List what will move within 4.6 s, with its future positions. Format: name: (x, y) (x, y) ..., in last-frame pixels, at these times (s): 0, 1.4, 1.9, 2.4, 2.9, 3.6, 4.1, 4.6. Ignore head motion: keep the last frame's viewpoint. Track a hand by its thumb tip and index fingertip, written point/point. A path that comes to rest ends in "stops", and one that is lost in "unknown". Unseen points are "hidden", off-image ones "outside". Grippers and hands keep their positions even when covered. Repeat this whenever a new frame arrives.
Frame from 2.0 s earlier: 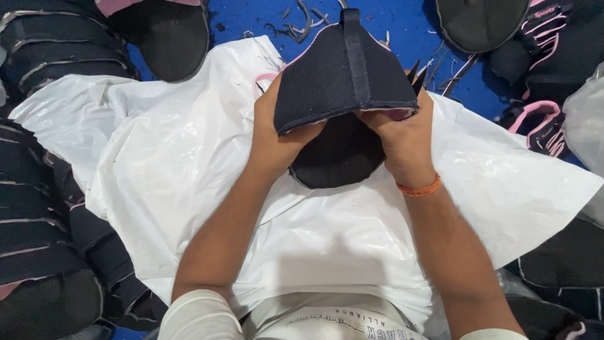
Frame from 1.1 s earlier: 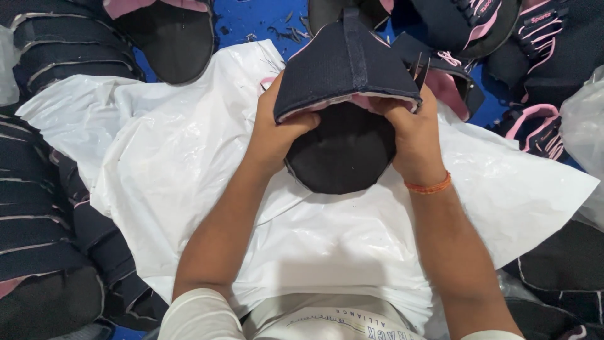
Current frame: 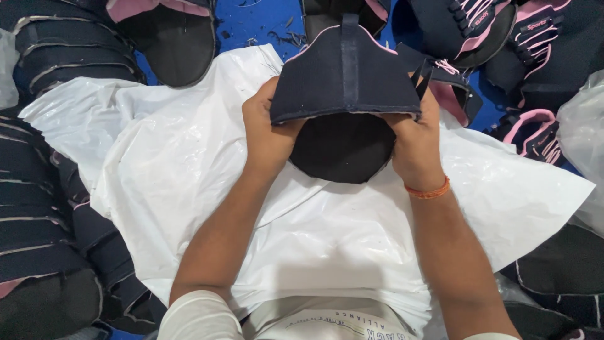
navy shoe upper with pink lining: (344, 99) outside (45, 283) (51, 314) (15, 304) (24, 295) stops
navy shoe upper with pink lining: hidden (305, 107) (305, 107) (305, 107) (305, 107) (355, 104) (353, 66) (382, 100)
metal thread snips with red handle: (422, 81) hidden hidden hidden (377, 94) (462, 77) (467, 75) (474, 72)
left hand: (312, 107)/(307, 84) outside outside (52, 266)/(49, 271) (7, 243)/(15, 253) (329, 147)/(340, 124) (295, 58)/(313, 38) (336, 88)/(299, 19)

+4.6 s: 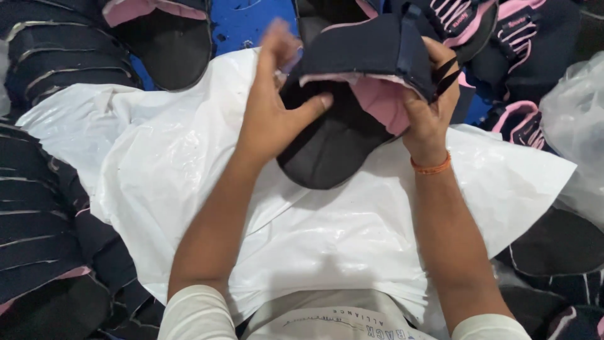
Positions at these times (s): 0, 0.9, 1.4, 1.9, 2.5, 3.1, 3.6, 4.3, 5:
navy shoe upper with pink lining: (357, 94) (381, 89) (349, 88) (179, 63) (167, 41) (149, 59) stops
navy shoe upper with pink lining and laces: (345, 61) (345, 61) (345, 61) (345, 61) (345, 61) (370, 73) (371, 38) (297, 79) (304, 71)
metal thread snips with red handle: (446, 76) (475, 74) (435, 69) (400, 64) (381, 75) (406, 63) (422, 61) (430, 66) (455, 60)
left hand: (323, 93)/(288, 34) (337, 131)/(338, 79) (324, 96)/(312, 38) (141, 37)/(137, 25) (143, 39)/outside (337, 117)/(349, 80) (330, 83)/(327, 66) (296, 108)/(305, 84) (321, 115)/(331, 108)
right hand: (406, 93)/(417, 50) (433, 106)/(433, 52) (392, 92)/(409, 46) (368, 66)/(375, 58) (353, 73)/(360, 66) (388, 50)/(388, 49) (400, 47)/(398, 49) (382, 96)/(385, 51) (397, 90)/(391, 56)

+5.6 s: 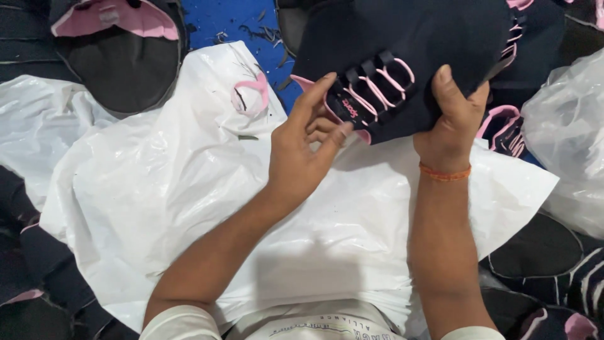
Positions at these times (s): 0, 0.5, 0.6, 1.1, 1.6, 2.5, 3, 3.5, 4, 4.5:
navy shoe upper with pink lining and laces: (401, 64) (385, 59) (386, 57) (373, 74) (381, 65) (373, 66) (365, 74) (378, 65) (360, 75) (374, 65)
metal thread snips with red handle: (498, 68) (498, 73) (499, 74) (465, 97) (472, 90) (469, 103) hidden hidden hidden (475, 106)
left hand: (347, 128)/(329, 78) (338, 126)/(326, 85) (335, 122)/(324, 83) (314, 114)/(310, 69) (306, 104)/(309, 60) (320, 122)/(320, 81) (310, 111)/(300, 67) (318, 115)/(316, 62) (308, 106)/(300, 55) (321, 128)/(306, 54)
right hand: (447, 71)/(452, 43) (442, 76)/(451, 43) (439, 78)/(449, 42) (406, 94)/(415, 62) (417, 86)/(429, 49) (412, 93)/(420, 68) (394, 106)/(397, 84) (412, 92)/(421, 60) (399, 106)/(402, 86) (415, 96)/(432, 68)

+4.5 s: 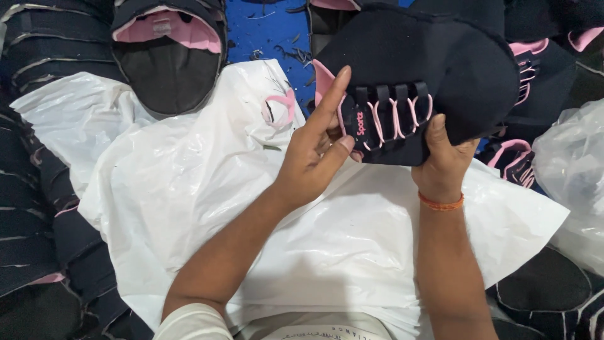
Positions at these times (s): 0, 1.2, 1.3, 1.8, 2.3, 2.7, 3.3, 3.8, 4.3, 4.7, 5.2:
navy shoe upper with pink lining and laces: (413, 85) (411, 88) (407, 93) (396, 111) (374, 78) (386, 85) (391, 85) (381, 91) (379, 100) (375, 101) (375, 104)
metal thread snips with red handle: (493, 130) (495, 134) (493, 136) (460, 114) (401, 148) (373, 139) (369, 138) (365, 146) (356, 152) stops
left hand: (350, 139)/(343, 71) (346, 133)/(331, 83) (348, 131)/(331, 79) (359, 128)/(342, 83) (345, 109)/(313, 73) (348, 114)/(317, 76) (350, 116)/(322, 75) (348, 116)/(325, 74) (349, 118)/(332, 78) stops
right hand: (436, 117)/(453, 93) (439, 122)/(454, 92) (435, 125)/(452, 95) (410, 112)/(426, 85) (392, 144)/(405, 124) (359, 150)/(378, 131) (360, 146)/(377, 132) (354, 159)/(379, 136) (350, 161)/(367, 147) (354, 163)/(375, 144) (356, 166)/(373, 145)

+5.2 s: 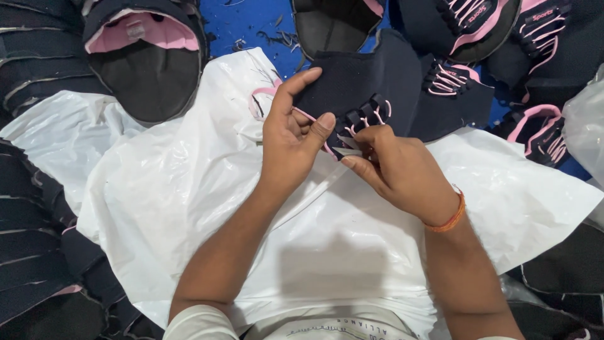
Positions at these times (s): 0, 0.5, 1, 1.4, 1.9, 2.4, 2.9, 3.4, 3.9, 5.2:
navy shoe upper with pink lining and laces: (361, 94) (359, 101) (364, 110) (361, 109) (364, 108) (364, 105) (365, 64) (374, 63) (359, 106) (381, 89)
metal thread snips with red handle: (351, 147) (353, 149) (355, 151) (356, 151) (360, 153) (418, 103) (399, 157) (402, 155) hidden (442, 94)
left hand: (332, 117)/(314, 72) (333, 118)/(316, 73) (340, 125)/(331, 80) (339, 125)/(333, 79) (340, 124)/(333, 78) (330, 117)/(319, 67) (307, 99)/(293, 53) (333, 121)/(313, 61) (317, 124)/(303, 80) (350, 145)/(333, 119)
right hand: (346, 164)/(364, 138) (349, 166)/(369, 142) (350, 165)/(365, 146) (351, 169)/(371, 142) (354, 166)/(373, 143) (397, 117)/(424, 100) (393, 104)/(399, 100) (399, 104)/(402, 102) (416, 132)/(412, 97) (443, 77)/(423, 74)

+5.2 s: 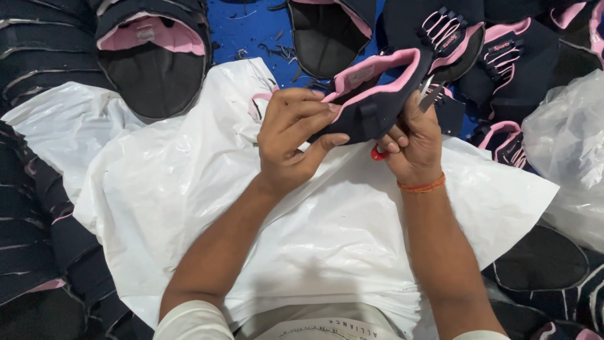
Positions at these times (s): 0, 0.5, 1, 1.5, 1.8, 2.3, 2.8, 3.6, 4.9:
navy shoe upper with pink lining and laces: (373, 96) (323, 102) (329, 95) (319, 118) (326, 139) (332, 143) (333, 145) (339, 130) (148, 54)
metal thread snips with red handle: (420, 106) (366, 107) (330, 136) (400, 108) (392, 95) (400, 98) (408, 101) (420, 95) (368, 99)
left hand: (349, 139)/(335, 114) (300, 113)/(298, 123) (307, 111)/(308, 116) (258, 83)/(257, 96) (249, 70)/(254, 88) (249, 76)/(256, 90) (249, 78)/(261, 94) (253, 64)/(264, 80) (182, 20)/(146, 19)
right hand: (420, 92)/(404, 90) (374, 106)/(371, 106) (325, 150)/(337, 125) (369, 115)/(388, 101) (359, 132)/(357, 98) (363, 136)/(363, 103) (366, 133)/(366, 102) (383, 117)/(384, 92) (340, 109)/(337, 105)

